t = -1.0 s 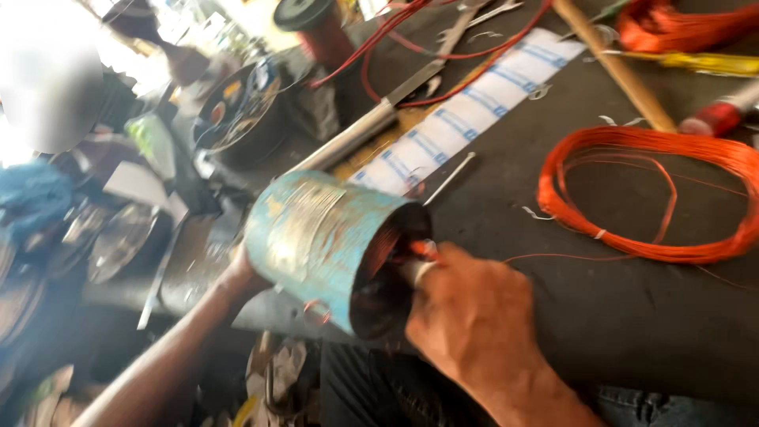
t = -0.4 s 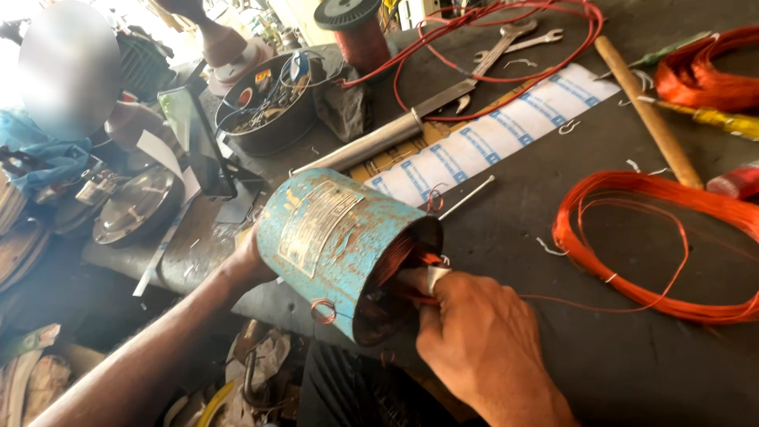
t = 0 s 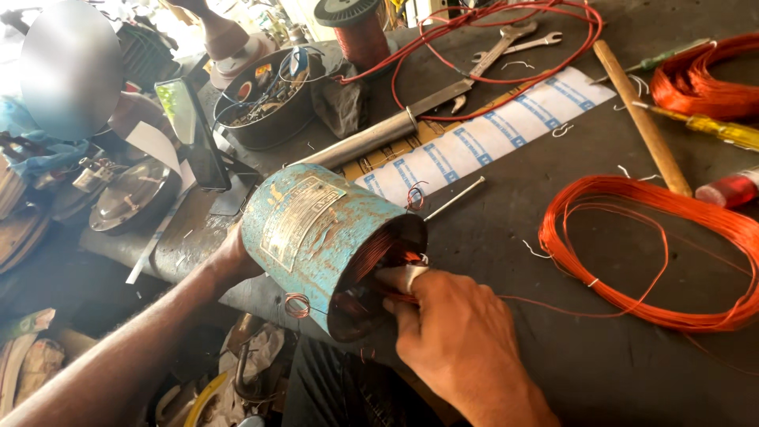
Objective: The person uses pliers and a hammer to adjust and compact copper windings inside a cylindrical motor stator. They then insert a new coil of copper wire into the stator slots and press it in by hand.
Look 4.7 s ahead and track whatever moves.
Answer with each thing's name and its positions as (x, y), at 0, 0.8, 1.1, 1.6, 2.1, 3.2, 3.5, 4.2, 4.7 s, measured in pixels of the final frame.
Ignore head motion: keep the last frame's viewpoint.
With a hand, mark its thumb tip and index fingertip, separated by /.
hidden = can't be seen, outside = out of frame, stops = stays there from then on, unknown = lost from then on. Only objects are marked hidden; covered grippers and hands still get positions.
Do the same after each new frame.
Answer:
blue cylindrical motor stator: (332, 249) (330, 243) (332, 239) (326, 237) (324, 239) (327, 248) (322, 244) (313, 243) (318, 238)
small tied copper winding coil: (408, 257) (398, 268) (391, 258) (388, 251) (393, 256) (396, 262) (394, 261) (393, 263) (394, 256)
left hand: (296, 246)/(298, 217) (286, 242)/(284, 215) (282, 235)/(279, 212) (281, 237)/(286, 219) (283, 244)/(286, 221) (296, 255)/(297, 225) (287, 248)/(288, 220) (279, 249)/(283, 227) (285, 244)/(289, 220)
right hand: (396, 299)/(388, 281) (389, 312)/(396, 306) (390, 304)/(389, 291) (388, 299)/(393, 296) (385, 294)/(395, 290) (387, 298)/(388, 280) (391, 291)/(390, 290) (391, 286)/(395, 283) (378, 293)/(373, 266)

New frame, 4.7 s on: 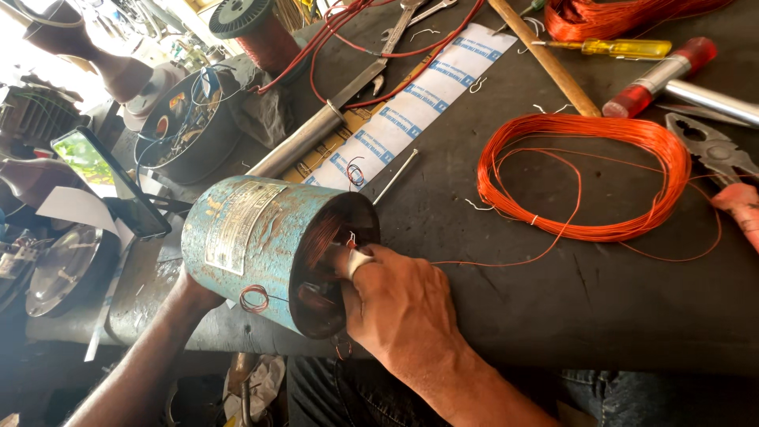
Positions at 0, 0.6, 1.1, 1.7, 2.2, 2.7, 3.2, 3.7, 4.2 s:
small tied copper winding coil: (353, 247) (357, 249) (354, 250) (342, 245) (344, 237) (342, 232) (340, 239) (350, 240) (349, 245)
left hand: (253, 271)/(251, 246) (257, 276)/(253, 248) (254, 268)/(255, 245) (243, 272)/(235, 238) (242, 260)/(240, 232) (230, 257)/(227, 226) (224, 267)/(220, 224) (235, 270)/(240, 228) (229, 269)/(231, 239)
right hand: (347, 288)/(335, 263) (354, 286)/(348, 261) (353, 290)/(348, 269) (356, 298)/(354, 285) (364, 284)/(357, 276) (347, 275)/(350, 270) (346, 287)/(351, 280) (360, 291)/(355, 263) (354, 296)/(357, 281)

